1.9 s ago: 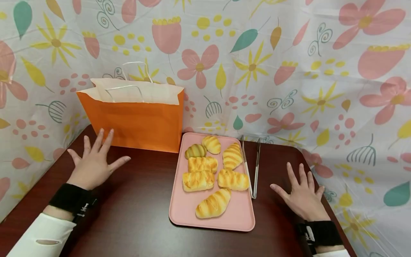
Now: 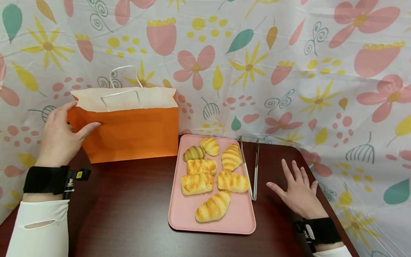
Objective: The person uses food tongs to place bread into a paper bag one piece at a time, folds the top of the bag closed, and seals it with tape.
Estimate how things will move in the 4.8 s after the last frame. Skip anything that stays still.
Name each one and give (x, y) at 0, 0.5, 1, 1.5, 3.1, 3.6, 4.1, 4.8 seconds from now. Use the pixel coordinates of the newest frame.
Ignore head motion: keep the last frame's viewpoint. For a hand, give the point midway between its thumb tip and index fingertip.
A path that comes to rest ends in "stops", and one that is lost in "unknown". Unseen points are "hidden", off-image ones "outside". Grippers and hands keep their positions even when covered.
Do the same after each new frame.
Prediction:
metal food tongs: (251, 168) (251, 168) (251, 168) (251, 168) (260, 162) (269, 165) (267, 162) (246, 159)
left hand: (90, 113) (86, 114) (83, 114) (78, 115) (75, 113) (71, 114) stops
right hand: (284, 173) (283, 173) (278, 169) (269, 169) (274, 170) (283, 173) (282, 171) (261, 167)

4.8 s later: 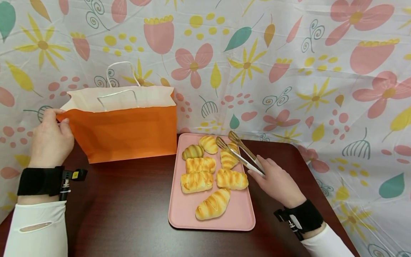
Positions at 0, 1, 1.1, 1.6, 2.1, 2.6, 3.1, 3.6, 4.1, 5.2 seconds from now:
metal food tongs: (245, 157) (232, 154) (232, 154) (230, 153) (230, 153) (232, 153) (234, 148) (234, 140) (235, 131) (218, 99)
small round yellow bread: (208, 144) (208, 144) (208, 144) (208, 144) (208, 143) (210, 143) (210, 138) (210, 128) (211, 119) (192, 88)
right hand: (260, 164) (245, 160) (245, 160) (242, 161) (242, 161) (243, 160) (246, 156) (248, 148) (251, 140) (240, 110)

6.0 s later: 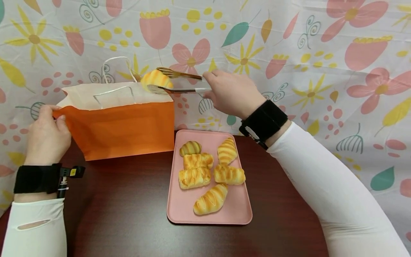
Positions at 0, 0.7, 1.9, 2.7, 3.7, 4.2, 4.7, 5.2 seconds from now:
metal food tongs: (187, 83) (175, 77) (151, 90) (151, 96) (153, 98) (154, 98) (155, 98) (160, 98)
small round yellow bread: (157, 81) (143, 87) hidden hidden hidden hidden hidden hidden
right hand: (212, 89) (192, 78) (165, 88) (162, 95) (164, 99) (165, 100) (165, 100) (171, 98)

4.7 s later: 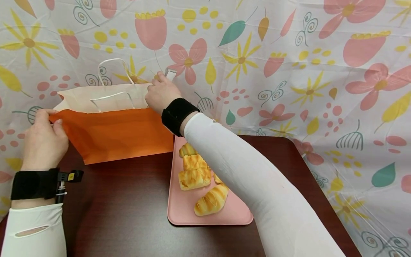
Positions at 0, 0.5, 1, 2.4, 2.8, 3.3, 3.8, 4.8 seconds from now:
metal food tongs: (152, 99) (158, 100) (156, 95) (195, 92) (209, 98) (224, 109) (236, 124) (252, 149)
right hand: (162, 101) (169, 99) (171, 90) (211, 91) (229, 100) (246, 118) (256, 134) (270, 160)

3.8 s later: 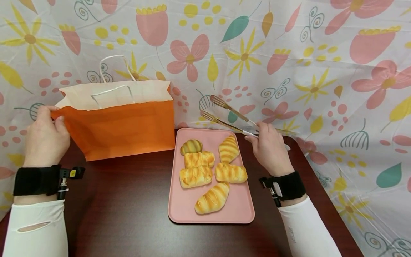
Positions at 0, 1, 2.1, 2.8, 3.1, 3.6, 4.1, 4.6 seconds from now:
metal food tongs: (238, 122) (254, 147) (246, 155) (245, 154) (251, 155) (254, 158) (247, 156) (248, 155)
striped yellow croissant: (229, 148) (229, 148) (225, 147) (223, 146) (222, 146) (222, 146) (221, 144) (220, 143)
right hand: (258, 133) (272, 159) (262, 165) (262, 162) (270, 166) (271, 169) (268, 165) (268, 167)

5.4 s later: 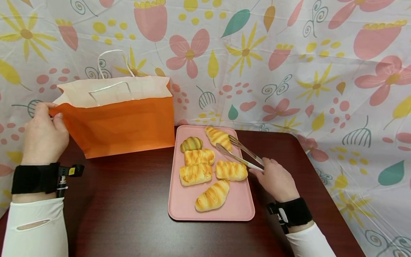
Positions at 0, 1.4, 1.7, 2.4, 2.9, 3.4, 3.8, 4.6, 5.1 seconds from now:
metal food tongs: (245, 156) (246, 154) (246, 155) (247, 153) (248, 150) (248, 148) (248, 146) (247, 141) (248, 132)
striped yellow croissant: (219, 138) (218, 138) (219, 138) (221, 137) (220, 135) (220, 131) (220, 129) (217, 120) (216, 108)
right hand: (263, 168) (264, 167) (265, 166) (266, 165) (266, 164) (267, 163) (268, 161) (269, 157) (270, 149)

